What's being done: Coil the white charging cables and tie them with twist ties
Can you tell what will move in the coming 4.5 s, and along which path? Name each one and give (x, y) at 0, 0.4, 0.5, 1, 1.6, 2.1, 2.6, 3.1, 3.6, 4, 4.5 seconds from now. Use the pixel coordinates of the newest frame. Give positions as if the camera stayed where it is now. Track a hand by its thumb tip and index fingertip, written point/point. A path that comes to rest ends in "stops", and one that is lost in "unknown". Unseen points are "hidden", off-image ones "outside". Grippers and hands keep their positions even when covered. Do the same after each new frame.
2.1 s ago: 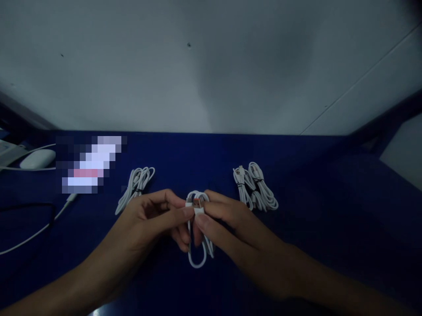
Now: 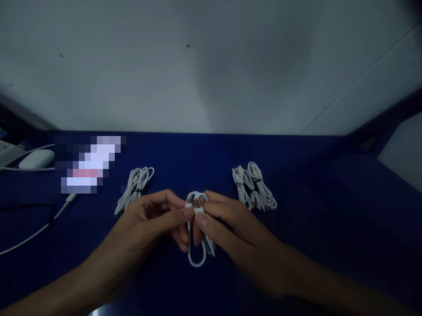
left hand: (195, 212)/(194, 223) (195, 213)/(194, 224) (195, 213)/(193, 225) (195, 213)/(194, 223) (194, 213)/(191, 223) (203, 197)/(200, 211) (194, 215)/(191, 224) (193, 214)/(190, 225) (193, 212)/(192, 223) stops
right hand: (196, 213)/(189, 251) (195, 213)/(188, 253) (195, 213)/(188, 254) (195, 213)/(183, 254) (194, 216)/(187, 253) (195, 217)/(188, 254) (195, 217)/(188, 256) (194, 218)/(189, 255) (198, 211)/(196, 256) (197, 207)/(199, 252) (196, 208)/(200, 254)

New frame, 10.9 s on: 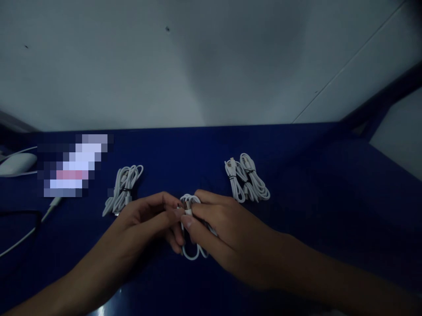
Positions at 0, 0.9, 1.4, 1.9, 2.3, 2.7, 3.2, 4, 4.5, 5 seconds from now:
white USB charging cable: (191, 224) (192, 223) (191, 222) (191, 222) (191, 222) (191, 222) (191, 222) (191, 222) (192, 219) (195, 216)
left hand: (191, 212)/(191, 226) (188, 210)/(187, 227) (189, 212)/(190, 224) (188, 211)/(188, 229) (190, 212)/(189, 227) (189, 213)/(189, 226) (186, 210)/(188, 224) (188, 203)/(186, 227) (186, 213)/(185, 214) (183, 204)/(185, 227)
right hand: (184, 219)/(193, 245) (185, 221)/(193, 246) (183, 221)/(191, 244) (183, 222)/(189, 247) (182, 222)/(190, 245) (183, 222)/(190, 248) (183, 222)/(189, 244) (186, 217)/(186, 247) (189, 213)/(179, 245) (193, 206)/(190, 241)

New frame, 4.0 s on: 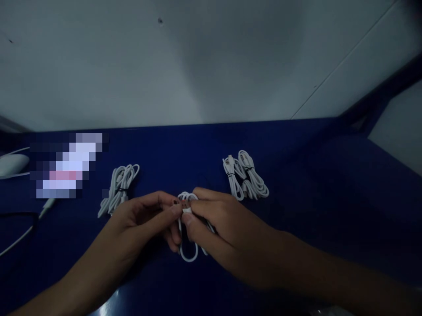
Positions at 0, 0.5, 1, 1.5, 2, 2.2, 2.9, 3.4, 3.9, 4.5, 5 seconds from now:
left hand: (185, 204)/(183, 229) (183, 214)/(183, 215) (180, 205)/(182, 228) (183, 204)/(183, 231) (181, 204)/(180, 233) (182, 199)/(181, 232) (185, 201)/(183, 233) (185, 203)/(189, 221) (189, 211)/(193, 221) (193, 210)/(194, 221) (189, 215)/(193, 223)
right hand: (183, 219)/(184, 249) (186, 214)/(175, 248) (189, 207)/(186, 244) (187, 210)/(181, 249) (186, 213)/(179, 252) (185, 213)/(181, 252) (185, 212)/(185, 254) (182, 215)/(180, 254) (178, 234)/(183, 252) (178, 239)/(182, 253) (178, 240)/(181, 254)

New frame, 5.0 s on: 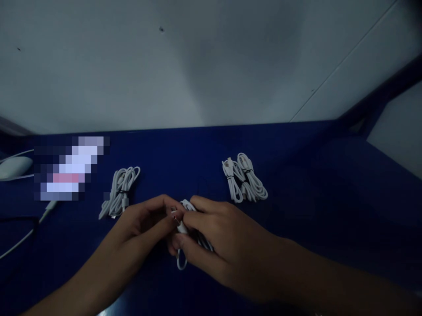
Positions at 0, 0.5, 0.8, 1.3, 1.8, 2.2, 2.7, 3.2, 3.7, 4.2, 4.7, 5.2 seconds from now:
white USB charging cable: (187, 230) (188, 225) (188, 218) (186, 220) (180, 227) (182, 228) (190, 217) (192, 215) (181, 220) (182, 219) (189, 207) (196, 205)
left hand: (188, 216)/(192, 225) (191, 213)/(192, 216) (179, 202)/(187, 210) (181, 205)/(187, 193) (168, 189)/(164, 244) (176, 194)/(167, 250) (153, 190)/(185, 203) (152, 190)/(179, 179) (164, 200)/(183, 189) (167, 201)/(182, 194) (190, 212)/(194, 223) (186, 206)/(181, 240)
right hand: (177, 241)/(180, 255) (178, 229)/(178, 252) (187, 209)/(179, 245) (188, 208)/(193, 258) (187, 219)/(196, 267) (187, 216)/(196, 264) (194, 200)/(199, 247) (195, 202)/(198, 245) (175, 254)/(176, 254) (175, 247)/(190, 262) (184, 219)/(189, 252) (191, 208)/(185, 253)

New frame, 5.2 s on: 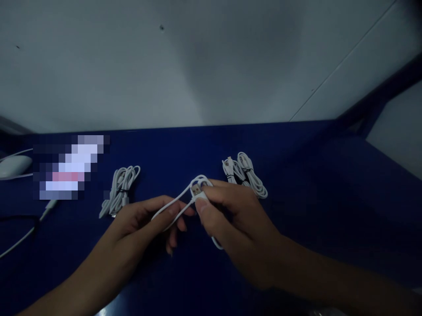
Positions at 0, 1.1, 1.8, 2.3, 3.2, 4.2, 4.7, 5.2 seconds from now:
white USB charging cable: (197, 203) (205, 209) (205, 211) (202, 222) (198, 225) (206, 215) stops
left hand: (187, 203)/(182, 237) (194, 229)/(199, 266) (197, 229)/(202, 211) (176, 244)/(182, 207) (194, 238)/(193, 241) (190, 236)/(208, 237) (178, 231)/(187, 225) (185, 230)/(193, 235)
right hand: (192, 205)/(186, 249) (206, 176)/(235, 220) (200, 194)/(220, 234) (186, 202)/(203, 247) (185, 211)/(198, 252) (204, 181)/(217, 239) (201, 187)/(213, 240) (201, 184)/(211, 237)

